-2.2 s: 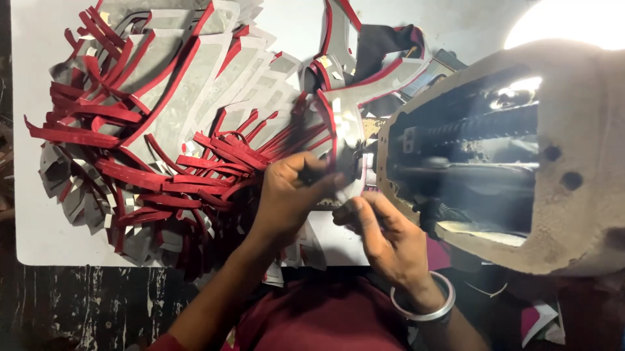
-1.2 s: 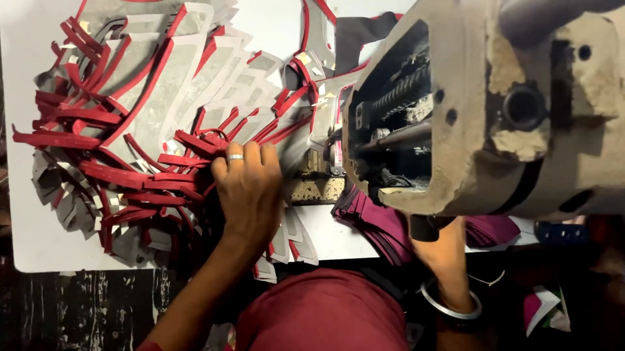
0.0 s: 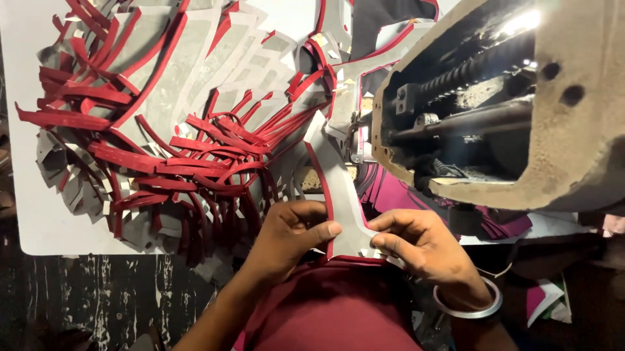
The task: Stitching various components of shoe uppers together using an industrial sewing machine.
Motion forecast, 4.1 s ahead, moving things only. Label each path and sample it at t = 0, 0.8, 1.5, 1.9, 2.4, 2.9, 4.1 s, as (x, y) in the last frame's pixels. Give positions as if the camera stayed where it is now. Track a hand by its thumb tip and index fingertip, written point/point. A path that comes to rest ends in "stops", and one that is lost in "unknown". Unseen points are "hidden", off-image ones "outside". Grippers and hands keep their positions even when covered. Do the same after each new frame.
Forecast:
grey shoe panel with red trim: (346, 224) (330, 233) (328, 217) (336, 187) (344, 133) (344, 107) (339, 85)
magenta and black lining piece: (366, 216) (349, 184) (348, 215) (351, 178) (354, 132) (357, 85) (378, 10)
left hand: (336, 229)/(344, 218) (333, 205)/(333, 184) (338, 163)/(342, 143) (337, 145)/(338, 119) (340, 174)/(333, 159) (330, 193)/(318, 146) (289, 134)/(285, 113)
right hand: (377, 240)/(368, 234) (342, 275)/(348, 267) (339, 268)/(340, 259) (361, 226)/(358, 214) (396, 184)/(384, 164) (352, 206)/(354, 198) (397, 196)/(422, 191)

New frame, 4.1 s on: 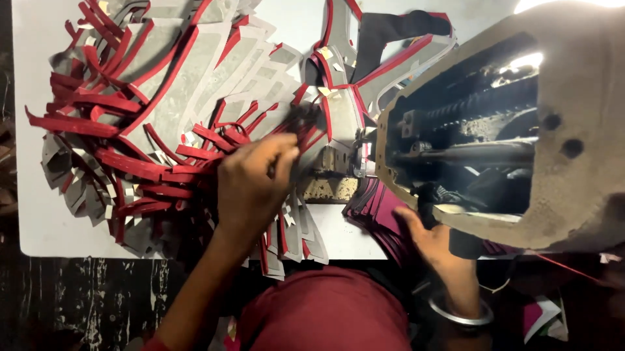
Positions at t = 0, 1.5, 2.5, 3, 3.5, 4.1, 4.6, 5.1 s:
grey shoe panel with red trim: hidden (346, 243) (338, 249) (328, 231) (345, 173) (356, 125) (356, 87) (345, 57)
magenta and black lining piece: (393, 214) (368, 242) hidden hidden (361, 186) (348, 88) hidden hidden
left hand: (293, 149)/(290, 128) (337, 262)/(345, 243) (344, 208)/(341, 174) (342, 167)/(345, 147) (339, 201)/(341, 183) (342, 169)/(303, 108) (335, 202)/(340, 179) (351, 144)/(348, 113)
right hand: (398, 208)/(422, 204) (376, 260)/(366, 250) (341, 296)/(344, 288) (343, 271)/(343, 260) (369, 225)/(365, 210) (364, 211)/(363, 197) (351, 213)/(343, 215) (376, 193)/(362, 193)

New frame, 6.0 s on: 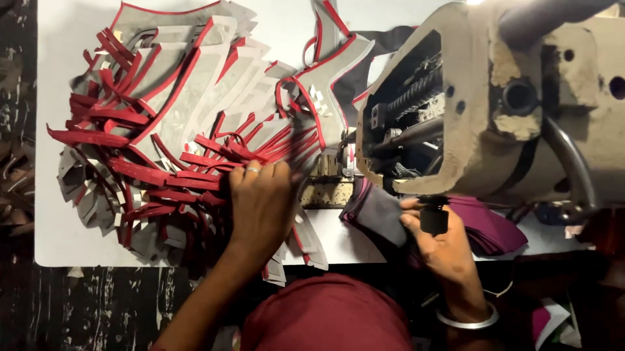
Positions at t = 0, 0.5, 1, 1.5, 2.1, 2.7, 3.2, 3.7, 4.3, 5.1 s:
grey shoe panel with red trim: (298, 180) (294, 204) (339, 217) (335, 228) (328, 227) (329, 234) (323, 218) (342, 174) (342, 122) (335, 122)
magenta and black lining piece: (383, 214) (378, 234) (360, 209) (350, 211) (328, 185) (334, 200) (339, 214) (355, 175) (358, 92) (318, 121)
left hand: (291, 183)/(284, 179) (269, 196)/(281, 190) (323, 222)/(324, 211) (325, 233)/(335, 223) (318, 208)/(319, 200) (338, 192)/(339, 172) (332, 155)/(337, 137) (333, 191)/(335, 175) (325, 170)/(317, 144) (331, 145)/(326, 141)
right hand: (407, 216)/(407, 209) (411, 228)/(408, 216) (366, 239)/(361, 233) (371, 244)/(362, 237) (347, 254)/(345, 248) (337, 284)/(338, 278) (338, 260)/(339, 248) (366, 215)/(362, 203) (348, 205)/(347, 198) (356, 184)/(348, 187)

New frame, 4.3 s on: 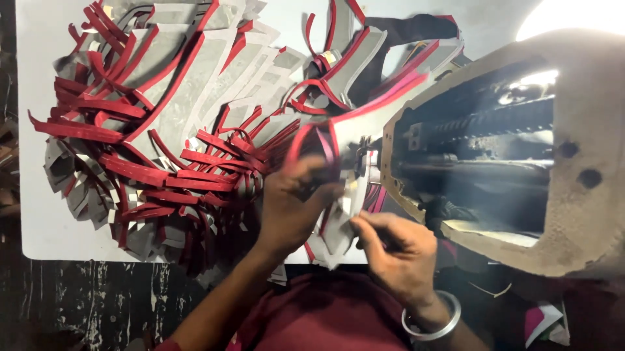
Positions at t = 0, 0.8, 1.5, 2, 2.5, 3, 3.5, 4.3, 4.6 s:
grey shoe panel with red trim: (349, 66) (349, 66) (349, 66) (349, 66) (376, 53) (353, 25) hidden hidden hidden
grey shoe panel with red trim: (356, 132) (350, 129) (356, 112) stops
grey shoe panel with red trim: hidden hidden (301, 177) (305, 189) (307, 185) (304, 179) (307, 177) (287, 203) (279, 206)
magenta and black lining piece: (381, 102) (332, 132) hidden hidden hidden hidden hidden hidden hidden
left hand: (337, 185)/(329, 155) (344, 158)/(338, 152) (282, 183)/(284, 167) (295, 186)/(284, 185) (299, 199)/(287, 196) (297, 200)/(286, 199) (295, 192)/(287, 188) (256, 211)/(255, 205) (257, 210)/(256, 204)
right hand: (359, 221)/(358, 213) (367, 198)/(358, 201) (404, 222)/(417, 214) (401, 221)/(415, 211) (360, 103)/(360, 73) (348, 103)/(351, 24) unknown

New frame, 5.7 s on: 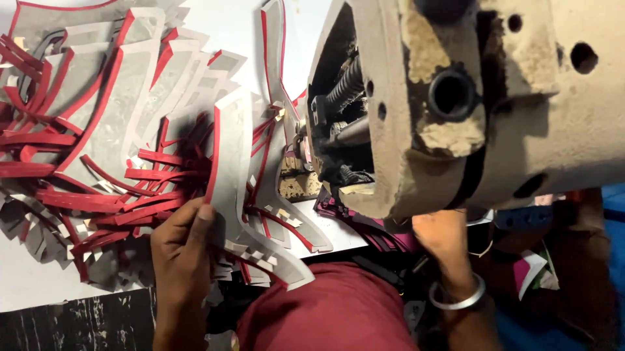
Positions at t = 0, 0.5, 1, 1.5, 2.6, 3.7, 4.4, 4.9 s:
grey shoe panel with red trim: (229, 205) (282, 208) (286, 230) (265, 239) (250, 183) (254, 105) (259, 106) (265, 107)
magenta and black lining piece: (395, 226) (327, 216) (333, 233) (302, 176) (312, 204) (295, 86) hidden hidden
left hand: (205, 207)/(222, 203) (296, 219)/(304, 210) (299, 237)/(300, 232) (289, 208)/(289, 189) (282, 144)/(279, 118) (288, 196)/(288, 184) (275, 130)/(270, 130) (272, 187)/(254, 189)
right hand: (414, 207)/(410, 197) (337, 226)/(329, 213) (339, 246)/(332, 240) (319, 271)/(321, 264) (319, 232)/(317, 222) (313, 213)/(312, 205) (341, 200)/(328, 178) (389, 205)/(401, 196)

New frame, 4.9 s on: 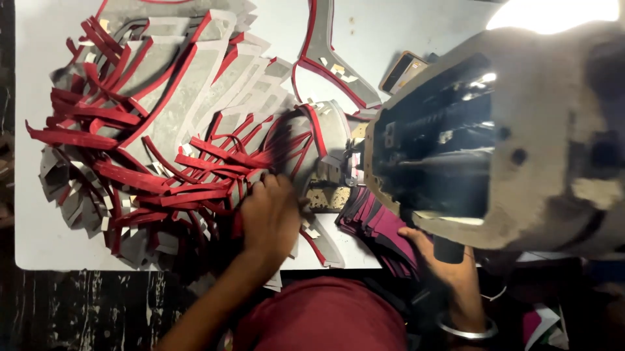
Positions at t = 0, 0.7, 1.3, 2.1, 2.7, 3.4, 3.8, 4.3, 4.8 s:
grey shoe panel with red trim: (301, 185) (332, 220) (341, 249) (333, 262) (331, 231) (344, 158) (343, 153) (341, 129) (317, 103)
magenta and black lining piece: (391, 226) (369, 216) (363, 256) (356, 245) (350, 236) (323, 164) (330, 122) (318, 121) (294, 106)
left hand: (300, 198)/(282, 198) (323, 233)/(326, 228) (331, 264)/(331, 258) (337, 219)/(338, 199) (335, 170)/(334, 147) (338, 195)/(332, 185) (327, 205)/(326, 193) (335, 195)/(330, 187) (319, 150)/(319, 147)
right hand: (408, 232)/(419, 224) (364, 249)/(357, 236) (368, 274)/(359, 268) (340, 307)/(339, 305) (349, 270)/(347, 262) (376, 227)/(370, 204) (346, 234)/(346, 227) (349, 219)/(339, 220) (424, 229)/(401, 209)

